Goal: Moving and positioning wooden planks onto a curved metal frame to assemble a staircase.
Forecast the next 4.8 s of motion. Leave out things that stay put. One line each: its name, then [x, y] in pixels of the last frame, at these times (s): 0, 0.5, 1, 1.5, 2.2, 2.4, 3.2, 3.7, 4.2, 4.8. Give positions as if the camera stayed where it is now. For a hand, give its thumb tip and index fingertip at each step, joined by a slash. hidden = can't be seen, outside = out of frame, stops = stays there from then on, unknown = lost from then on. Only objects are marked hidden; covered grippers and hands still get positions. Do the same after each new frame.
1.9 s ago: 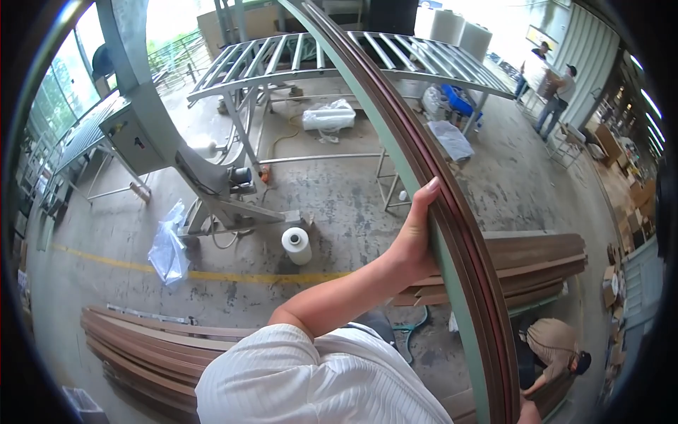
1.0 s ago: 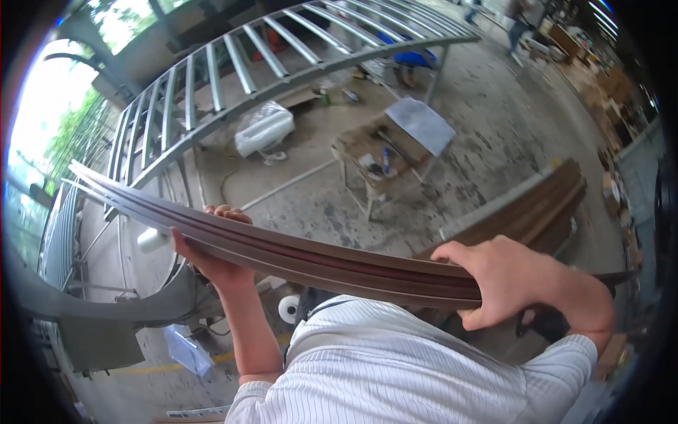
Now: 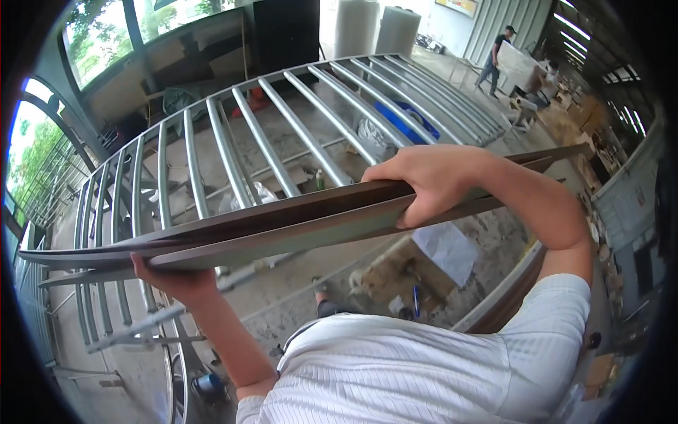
bundle of long brown planks: [297, 217] [250, 155] [243, 167] [278, 187] [350, 168] [361, 156] [228, 204] stops
flat green-faced plank: [297, 240] [256, 157] [255, 165] [280, 183] [367, 141] [372, 140] [254, 230] [228, 275] [237, 251] [359, 181]
left hand: [134, 251]/[151, 227] [204, 158]/[220, 145] [214, 160]/[229, 154] [228, 185]/[238, 183] [228, 183]/[246, 186] [241, 185]/[260, 203] [200, 254]/[194, 225] [249, 245]/[237, 226] [314, 214]/[306, 195] [186, 210]/[171, 192]
right hand: [404, 221]/[374, 194] [385, 100]/[369, 93] [363, 114]/[349, 109] [363, 146]/[346, 140] [346, 168]/[337, 148] [346, 169]/[337, 149] [389, 172]/[376, 155] [436, 176]/[428, 156] [369, 190]/[349, 166] [314, 201]/[303, 171]

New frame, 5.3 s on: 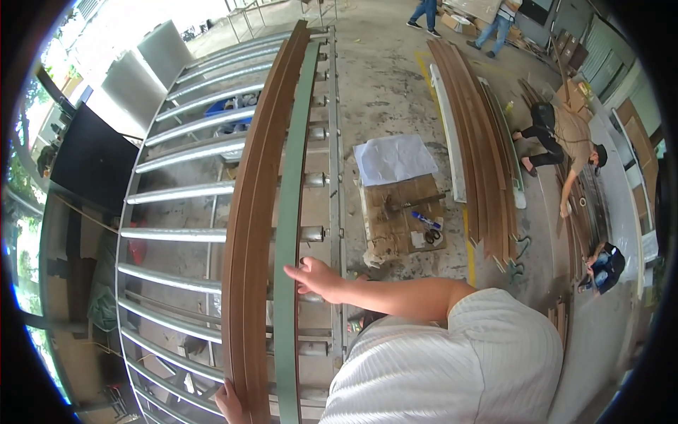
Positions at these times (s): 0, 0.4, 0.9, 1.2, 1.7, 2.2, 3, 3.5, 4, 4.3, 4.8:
bundle of long brown planks: [249, 223] [252, 238] [259, 229] [254, 208] [253, 206] [250, 250] [267, 316] [229, 347] [209, 339] [223, 325] [215, 233]
flat green-faced plank: [287, 228] [282, 230] [286, 221] [278, 210] [274, 214] [271, 241] [270, 325] [247, 352] hidden hidden hidden
thin brown wooden strip: [232, 223] [236, 241] [238, 234] [224, 207] [226, 197] [217, 248] [217, 248] hidden hidden hidden hidden
left hand: [230, 379]/[232, 383] [239, 388]/[235, 400] [245, 385]/[231, 385] [218, 383]/[221, 389] [231, 372]/[224, 377] [237, 383]/[235, 385] [290, 385]/[247, 387] [249, 375]/[220, 383] [229, 348]/[202, 355] [236, 364]/[217, 372] [217, 355]/[204, 359]
right hand: [284, 268]/[293, 272] [272, 246]/[271, 255] [274, 246]/[270, 254] [259, 249]/[256, 258] [258, 245]/[262, 253] [263, 247]/[260, 255] [263, 233]/[258, 246] [226, 194]/[223, 206] [217, 196]/[218, 204] [220, 205]/[226, 209] [209, 205]/[213, 208]

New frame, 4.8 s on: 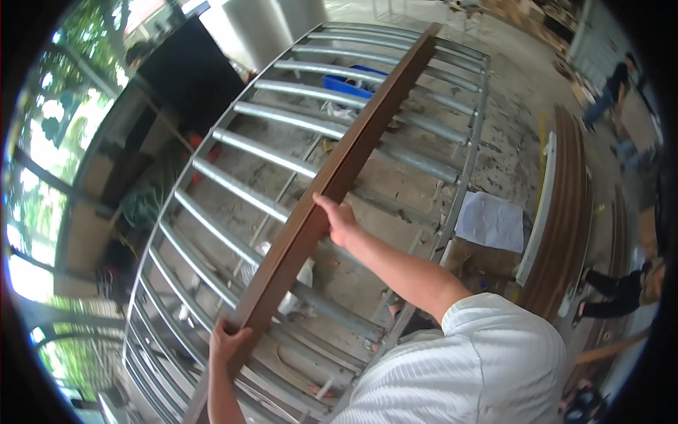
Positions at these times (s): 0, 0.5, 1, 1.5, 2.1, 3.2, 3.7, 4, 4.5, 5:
bundle of long brown planks: [307, 223] [282, 232] [235, 279] [239, 279] [277, 186] [282, 188] [279, 168] [262, 192] [268, 225] [225, 302]
thin brown wooden strip: hidden hidden hidden [235, 260] [218, 236] stops
green and brown L-shaped trim plank: hidden hidden hidden hidden hidden [612, 366] hidden hidden hidden [206, 284]
left hand: [248, 333]/[230, 327] [262, 277]/[236, 272] [267, 245]/[241, 242] [263, 242]/[240, 247] [209, 314]/[201, 313] [267, 263]/[243, 245] [234, 263]/[232, 250] [233, 270]/[228, 260] [250, 308]/[225, 289] outside
right hand: [316, 194]/[315, 196] [335, 141]/[332, 141] [340, 108]/[335, 112] [345, 130]/[349, 131] [368, 203]/[364, 191] unknown

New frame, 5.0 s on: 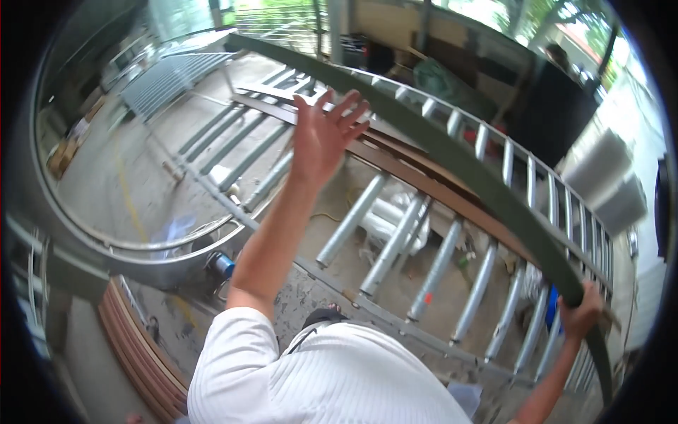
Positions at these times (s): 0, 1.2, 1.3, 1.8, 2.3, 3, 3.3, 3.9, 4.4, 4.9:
green and brown L-shaped trim plank: [461, 159] [407, 255] [416, 262] [403, 284] [366, 261] [349, 247] [348, 238] [355, 239] [266, 180] [364, 247]
left hand: [295, 98]/[335, 92] [327, 230]/[332, 203] [314, 227]/[319, 201] [310, 224]/[304, 215] [332, 231]/[318, 216] [364, 270]/[358, 248] [369, 277]/[368, 253] [367, 287]/[375, 264] [400, 243]/[393, 233] [417, 283]/[432, 267]
right hand: [567, 296]/[583, 282] [474, 306]/[485, 288] [468, 292]/[483, 279] [455, 301]/[466, 304] [471, 299]/[480, 291] [391, 282]/[395, 262] [396, 284]/[401, 264] [394, 274]/[399, 261] [377, 260]/[375, 247] [421, 260]/[417, 258]

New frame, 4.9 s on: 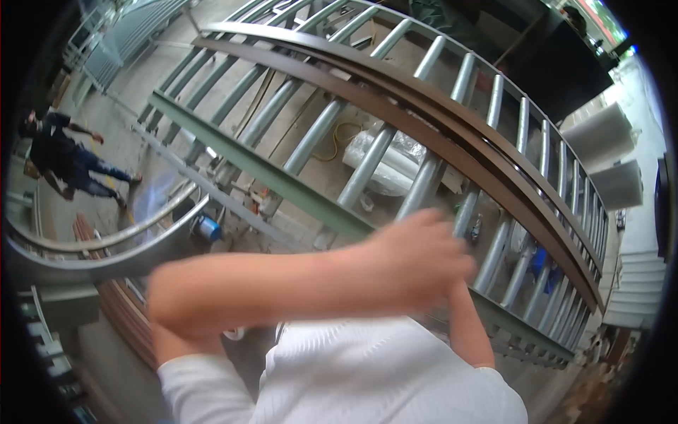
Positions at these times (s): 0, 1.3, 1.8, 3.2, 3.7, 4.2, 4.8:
green and brown L-shaped trim plank: [355, 226] [437, 219] [464, 242] [369, 165] [370, 166] [369, 165] [366, 159]
left hand: [430, 298]/[447, 274] [344, 169]/[338, 163] [350, 172]/[345, 163] [368, 151]/[351, 145] stops
right hand: [425, 241]/[419, 234] [431, 211]/[446, 217] [432, 218]/[444, 221] [522, 243]/[525, 240] [525, 241]/[525, 243] [524, 234]/[524, 236] [529, 235]/[527, 237]

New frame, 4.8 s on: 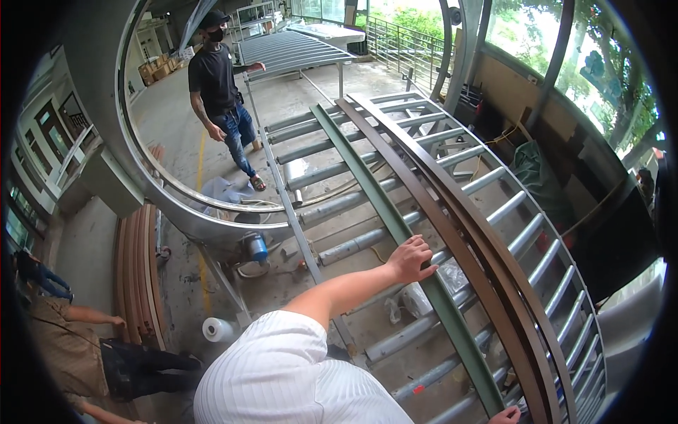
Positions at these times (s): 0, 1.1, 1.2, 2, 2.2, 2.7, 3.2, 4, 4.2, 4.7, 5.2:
green and brown L-shaped trim plank: [429, 278] [447, 325] [448, 324] [478, 382] [468, 358] [440, 309] [434, 304] [486, 389] [497, 402] outside outside
left hand: [436, 268]/[427, 260] [428, 265]/[424, 258] [428, 265]/[424, 257] [422, 254]/[418, 249] [421, 258]/[417, 252] [432, 270]/[428, 256] [431, 271]/[425, 258] [444, 292]/[453, 279] [470, 322]/[474, 312] [477, 334]/[478, 326] [481, 340]/[484, 328]
right hand: [517, 406]/[515, 407] [511, 408]/[508, 410] [511, 407]/[508, 410] [511, 405]/[507, 406] [509, 405]/[507, 406] [508, 409]/[510, 410] [509, 410]/[511, 410] outside outside outside outside

